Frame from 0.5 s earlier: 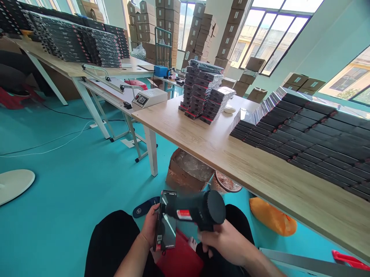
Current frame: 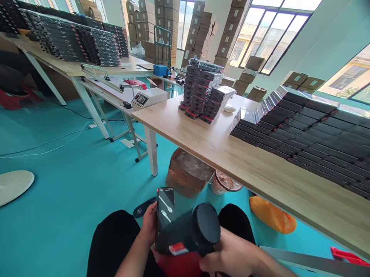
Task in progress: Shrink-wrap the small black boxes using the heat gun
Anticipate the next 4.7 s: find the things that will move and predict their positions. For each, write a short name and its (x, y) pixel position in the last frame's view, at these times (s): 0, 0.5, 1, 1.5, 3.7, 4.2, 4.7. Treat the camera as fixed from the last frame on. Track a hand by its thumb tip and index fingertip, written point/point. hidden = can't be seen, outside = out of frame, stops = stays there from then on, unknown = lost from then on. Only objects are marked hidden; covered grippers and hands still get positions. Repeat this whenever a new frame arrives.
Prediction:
black heat gun with red label: (190, 233) (207, 187) (203, 187) (207, 209) (212, 210) (209, 210) (217, 213)
small black cable box: hidden (168, 218) (166, 218) (166, 216) (157, 206) hidden hidden
right hand: (203, 263)/(205, 261) (200, 207)/(200, 203) (200, 212)/(201, 205) (215, 245)/(215, 245) (209, 231)/(204, 229) (203, 233)/(202, 237) (219, 233)/(211, 230)

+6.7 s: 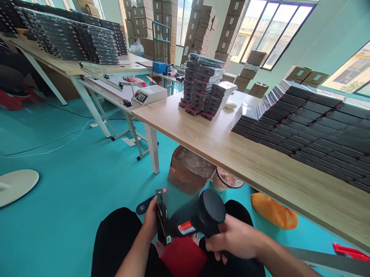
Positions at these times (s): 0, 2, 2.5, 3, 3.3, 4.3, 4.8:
black heat gun with red label: (195, 216) (205, 191) (213, 201) (200, 220) (202, 215) (203, 203) (203, 196)
small black cable box: (162, 217) (167, 216) (166, 212) (153, 205) (155, 205) (161, 208) (167, 216)
left hand: (158, 195)/(163, 201) (164, 200)/(169, 200) (161, 196)/(171, 196) (150, 200)/(155, 196) (150, 200)/(154, 193) (156, 206)/(156, 201) (163, 208)/(163, 204)
right hand: (209, 246)/(208, 242) (205, 221)/(205, 218) (214, 234)/(213, 233) (201, 245)/(201, 254) (204, 238)/(205, 243) unknown

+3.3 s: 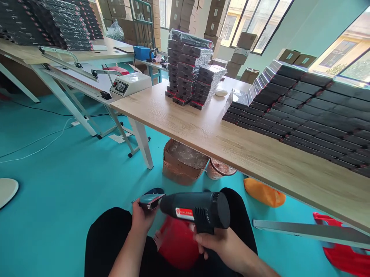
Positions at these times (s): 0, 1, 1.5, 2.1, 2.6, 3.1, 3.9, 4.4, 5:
black heat gun with red label: (195, 209) (195, 197) (195, 191) (210, 203) (203, 193) (210, 191) (206, 190) (208, 223) (203, 232)
small black cable box: (150, 202) (155, 205) (162, 212) (165, 196) (165, 199) (166, 198) (164, 199) (158, 206) (153, 212)
left hand: (144, 197)/(149, 190) (151, 203)/(150, 198) (157, 204)/(157, 200) (162, 203)/(161, 194) (163, 204)/(164, 195) (161, 203)/(163, 195) (160, 202)/(161, 193) (150, 199)/(152, 195) (143, 190)/(155, 192)

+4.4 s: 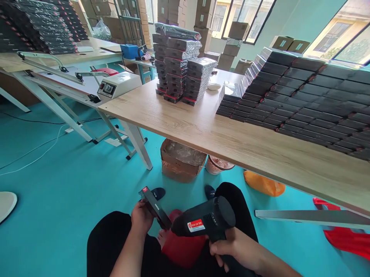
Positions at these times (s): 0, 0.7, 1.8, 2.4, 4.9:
black heat gun with red label: (205, 220) (199, 231) (188, 185) (186, 184) (194, 204)
small black cable box: (156, 208) (150, 214) (160, 220) (160, 220) (156, 208)
left hand: (147, 202)/(149, 197) (139, 193)/(152, 194) (156, 196)/(165, 197) (157, 195)/(166, 196) (152, 201)/(153, 197)
right hand: (213, 250)/(213, 252) (208, 263)/(210, 261) (189, 208)/(189, 204) (188, 207)/(188, 204) (204, 229)/(202, 223)

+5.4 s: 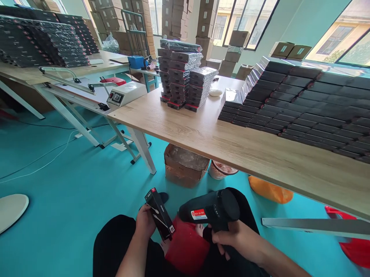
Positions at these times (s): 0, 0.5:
black heat gun with red label: (209, 211) (200, 195)
small black cable box: (160, 213) (162, 203)
left hand: (154, 206)/(155, 203) (162, 209)/(161, 198)
right hand: (216, 245)/(213, 240) (197, 219)/(199, 219)

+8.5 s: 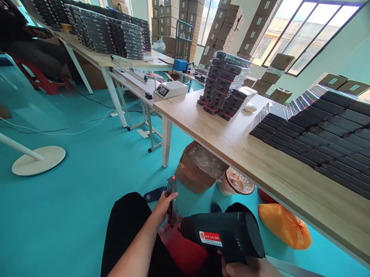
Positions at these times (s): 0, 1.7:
left hand: (177, 191)/(173, 192) (165, 186)/(174, 188)

